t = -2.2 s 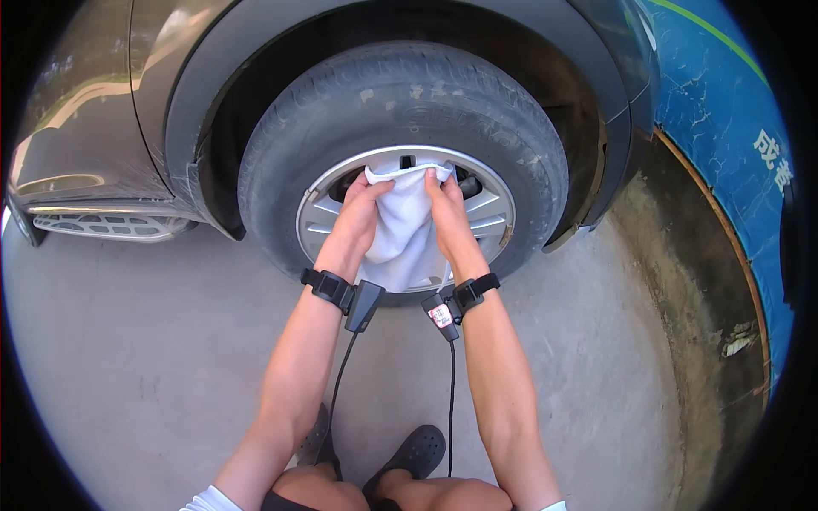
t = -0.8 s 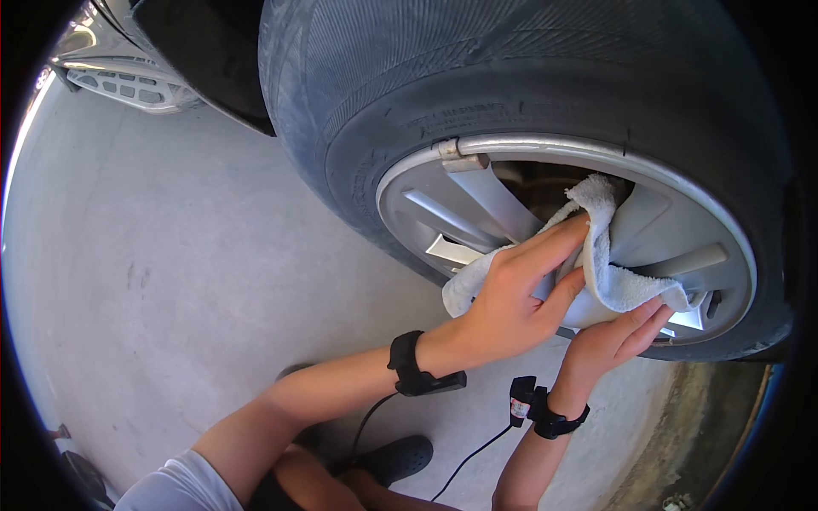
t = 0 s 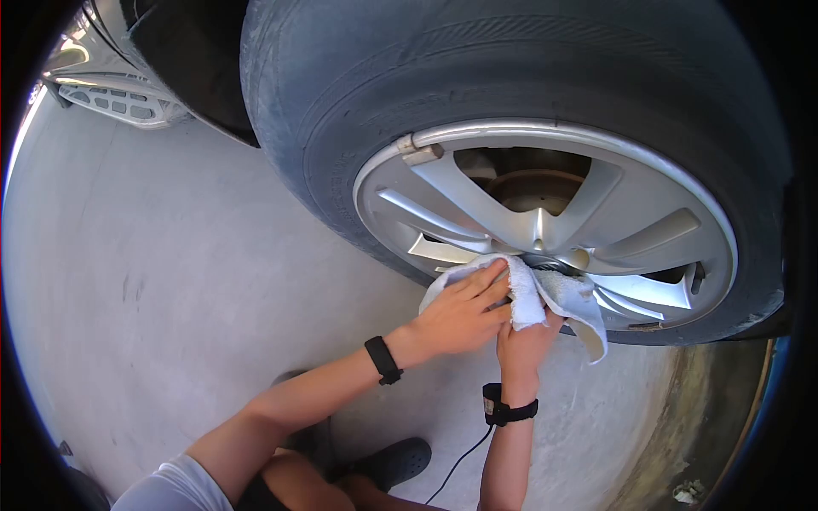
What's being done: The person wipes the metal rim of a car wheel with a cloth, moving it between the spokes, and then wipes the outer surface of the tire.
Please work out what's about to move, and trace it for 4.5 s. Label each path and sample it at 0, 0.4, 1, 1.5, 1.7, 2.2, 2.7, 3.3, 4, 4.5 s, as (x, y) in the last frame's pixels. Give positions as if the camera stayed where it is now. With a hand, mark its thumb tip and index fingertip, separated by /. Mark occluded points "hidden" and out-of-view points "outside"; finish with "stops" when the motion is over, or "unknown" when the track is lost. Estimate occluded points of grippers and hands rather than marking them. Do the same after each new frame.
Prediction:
white cleaning cloth: (527, 291) (509, 290) (487, 284) (496, 295) (501, 307) (521, 332) (524, 338) (493, 282) stops
left hand: (499, 319)/(512, 305) (478, 304)/(480, 281) (442, 289)/(442, 248) (445, 292)/(438, 268) (437, 297)/(423, 295) (435, 358)/(454, 342) (428, 347)/(447, 350) (407, 294)/(413, 271) (433, 322)/(441, 305) (406, 305)/(396, 263)
right hand: (506, 302)/(522, 274) (505, 312)/(527, 286) (502, 318)/(512, 291) (540, 315)/(575, 300) (540, 322)/(567, 300) (579, 354)/(611, 349) (587, 358)/(621, 359) (519, 339)/(568, 313) (509, 328)/(561, 299) (525, 330)/(578, 301)

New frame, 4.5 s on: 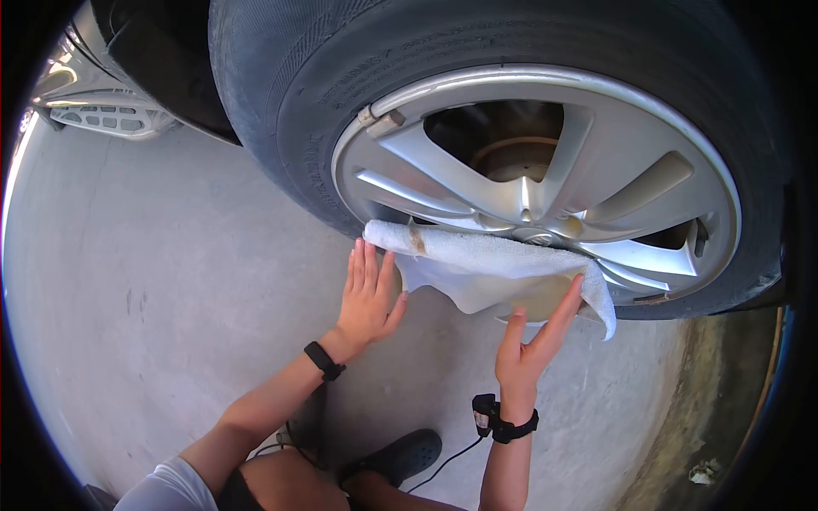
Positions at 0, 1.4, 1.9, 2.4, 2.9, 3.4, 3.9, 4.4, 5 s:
white cleaning cloth: (488, 266) (435, 241) (455, 245) (460, 247) (508, 259) (491, 280) (515, 293) (504, 292) (492, 283)
left hand: (401, 294)/(387, 251) (413, 271)/(410, 233) (420, 261)/(419, 221) (433, 259)/(422, 208) (463, 250)/(446, 215) (441, 279)/(438, 249) (473, 311)/(473, 291) (451, 302)/(463, 262) (453, 291)/(464, 255)
right hand: (523, 311)/(576, 276) (504, 315)/(556, 278) (503, 319)/(555, 286) (477, 323)/(528, 285) (522, 316)/(578, 285) (510, 314)/(555, 283) (541, 315)/(582, 289) (509, 309)/(567, 285) (501, 298)/(538, 273)

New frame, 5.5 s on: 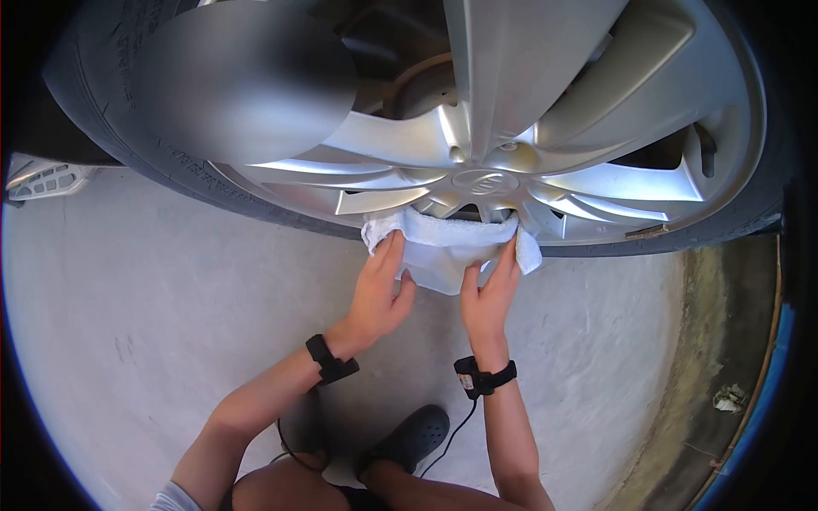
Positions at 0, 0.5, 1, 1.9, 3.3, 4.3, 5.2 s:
white cleaning cloth: (447, 243) (448, 241) (446, 255) (430, 248) (380, 261) (380, 247) (396, 224)
left hand: (404, 276)/(398, 233) (414, 257)/(419, 214) (396, 268)/(399, 223) (413, 296)/(422, 252) (350, 275)/(334, 235) (364, 273)/(356, 209) (399, 266)/(411, 198)
right hand: (480, 265)/(515, 230) (459, 256)/(503, 217) (473, 281)/(505, 247) (428, 260)/(444, 230) (409, 319)/(429, 273) (410, 312)/(429, 261) (416, 268)/(435, 215)

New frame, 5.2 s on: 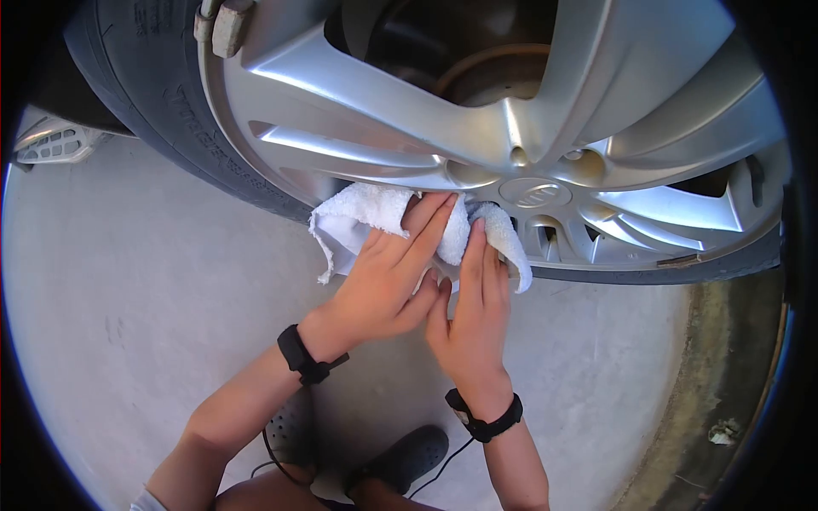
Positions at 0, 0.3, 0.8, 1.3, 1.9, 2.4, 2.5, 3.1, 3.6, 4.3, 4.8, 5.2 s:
white cleaning cloth: (428, 233) (423, 235) (407, 253) (416, 228) (389, 255) (416, 255) (427, 255) (470, 252) (443, 270) (449, 293) (420, 302) (444, 301)
left hand: (426, 279)/(449, 204) (400, 260)/(419, 217) (383, 269)/(381, 225) (398, 241)/(398, 208) (371, 288)/(375, 256) (407, 293)/(412, 241) (416, 295)/(413, 231) (436, 287)/(442, 213) (413, 313)/(413, 247) (374, 310)/(385, 237) (372, 302)/(406, 263) (377, 341)/(409, 290)
right hand: (443, 284)/(473, 226) (444, 283)/(470, 215) (433, 307)/(468, 246) (431, 282)/(463, 222) (406, 305)/(417, 251) (435, 304)/(470, 253) (446, 303)/(482, 253) (490, 296)/(546, 252) (453, 334)/(488, 281) (432, 364)/(501, 327) (448, 354)/(521, 304) (430, 357)/(490, 306)

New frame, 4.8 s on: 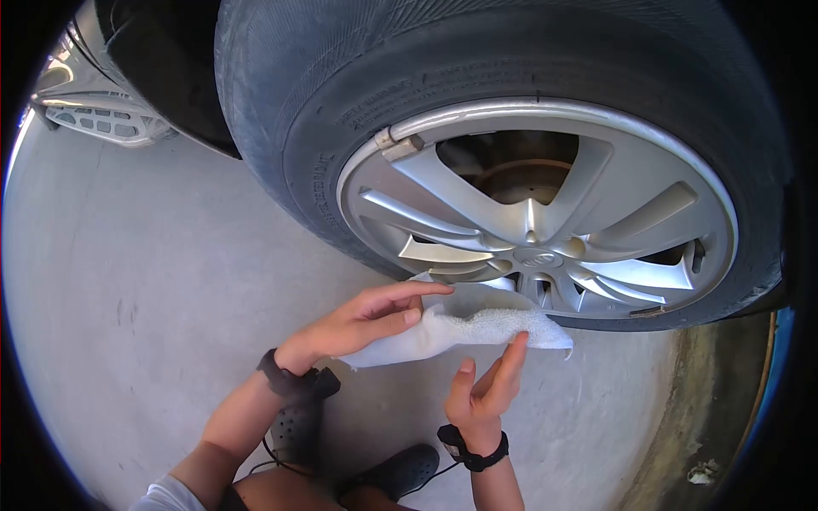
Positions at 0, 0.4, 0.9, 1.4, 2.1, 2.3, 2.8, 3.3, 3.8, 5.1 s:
white cleaning cloth: (454, 324) (468, 326) (426, 279) (428, 249) (460, 262) (466, 266) (542, 271) (523, 272) (587, 249) (587, 301)
left hand: (423, 321)/(447, 297) (415, 352)/(440, 317) (378, 303)/(374, 251) (381, 280)/(397, 254) (444, 280)/(452, 233) (441, 283)/(453, 237) (480, 297)/(503, 246) (491, 309)/(506, 275) (534, 328)/(567, 261) (534, 330)/(575, 296)
right hand: (466, 364)/(521, 331) (453, 366)/(502, 329) (468, 343)/(521, 304) (467, 291)/(524, 253) (489, 317)/(525, 277) (487, 327)/(528, 286) (550, 323)/(634, 296) (535, 307)/(597, 272) (543, 349)/(662, 243) (601, 319)/(653, 299)

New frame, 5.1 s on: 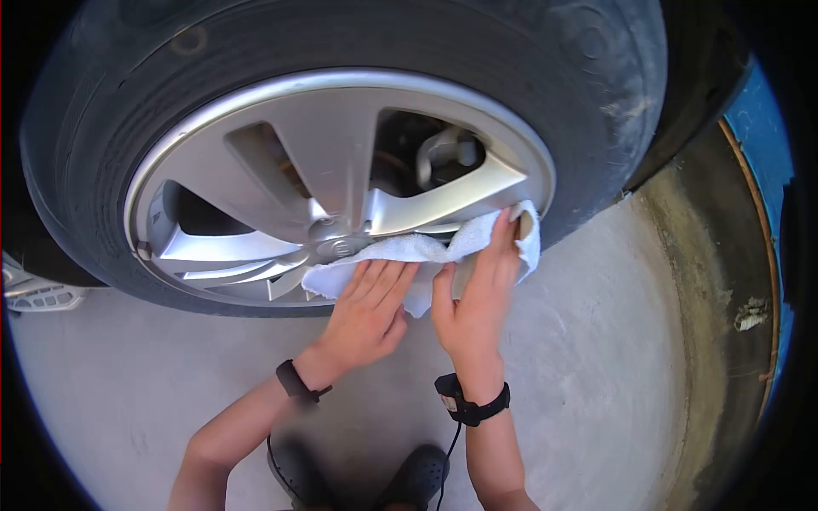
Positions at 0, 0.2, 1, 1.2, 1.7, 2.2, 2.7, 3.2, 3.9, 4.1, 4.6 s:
white cleaning cloth: (424, 258) (394, 264) (365, 284) (353, 303) (323, 237) (332, 291) (239, 305) (316, 292) (393, 278) (368, 282) (345, 309)
left hand: (397, 310)/(413, 260) (347, 322)/(356, 275) (327, 330)/(319, 284) (327, 363)/(312, 308) (352, 301)/(308, 186) (353, 335)/(341, 279) (251, 318)/(230, 278) (338, 313)/(306, 270) (381, 326)/(388, 294) (350, 330)/(347, 291) (336, 346)/(328, 313)
right hand: (453, 268)/(503, 214) (414, 266)/(457, 223) (383, 313)/(398, 262) (371, 329)/(400, 268) (336, 336)/(375, 239) (359, 333)/(380, 272) (297, 352)/(285, 298) (353, 332)/(367, 274) (433, 269)/(444, 221) (405, 280)/(407, 239) (368, 329)/(378, 293)

